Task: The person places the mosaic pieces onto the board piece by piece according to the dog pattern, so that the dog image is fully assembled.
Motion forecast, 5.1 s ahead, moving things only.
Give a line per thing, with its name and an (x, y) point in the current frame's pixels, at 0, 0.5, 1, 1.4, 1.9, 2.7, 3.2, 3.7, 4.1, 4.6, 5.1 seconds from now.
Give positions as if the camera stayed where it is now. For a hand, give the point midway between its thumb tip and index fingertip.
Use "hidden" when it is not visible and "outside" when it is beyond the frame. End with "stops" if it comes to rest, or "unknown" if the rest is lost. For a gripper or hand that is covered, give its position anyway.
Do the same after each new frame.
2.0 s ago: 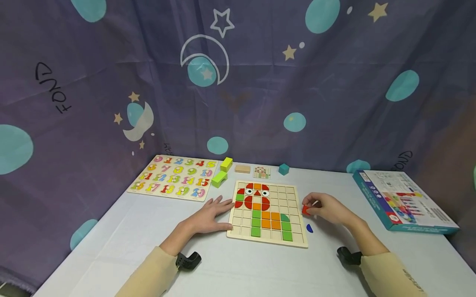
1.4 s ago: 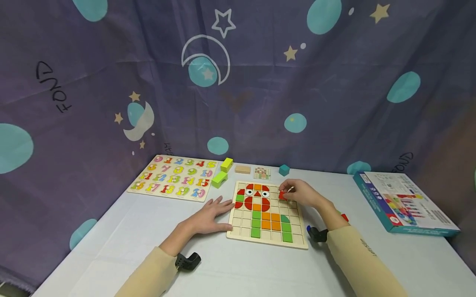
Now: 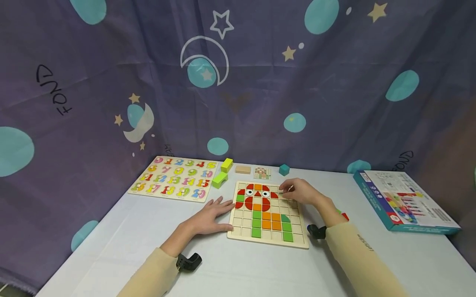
green square mosaic piece: (340, 212) (340, 212) (340, 212) (340, 212) (340, 212) (333, 210) (318, 207) (290, 202) (276, 200) stops
right hand: (288, 194) (316, 200) (341, 210) (349, 215) (354, 220) (340, 211) (327, 206) (298, 200) (284, 198) (281, 200) (296, 201)

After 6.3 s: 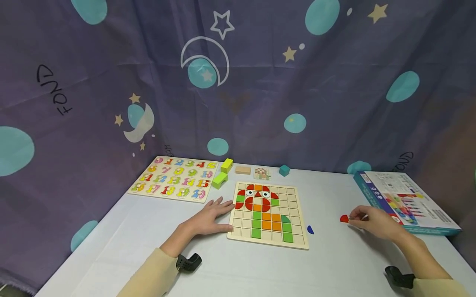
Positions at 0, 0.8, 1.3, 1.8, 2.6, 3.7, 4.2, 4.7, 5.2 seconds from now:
red quarter-circle mosaic piece: (344, 219) (337, 216) (319, 214) (292, 209) (276, 208) stops
right hand: (356, 221) (344, 218) (326, 214) (299, 209) (283, 208) (283, 210) (300, 212) (315, 225) (318, 233)

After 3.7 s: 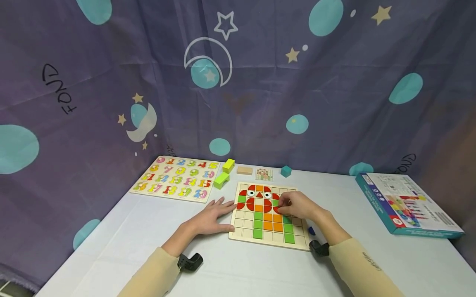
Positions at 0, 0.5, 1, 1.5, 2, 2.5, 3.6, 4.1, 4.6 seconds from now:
blue semicircle mosaic piece: (312, 231) (312, 231) (312, 231) (311, 230) (310, 228) (310, 229) (296, 222) (295, 222) hidden
right hand: (285, 210) (302, 213) (317, 226) (320, 234) (317, 233) (316, 233) (301, 225) (301, 225) unknown

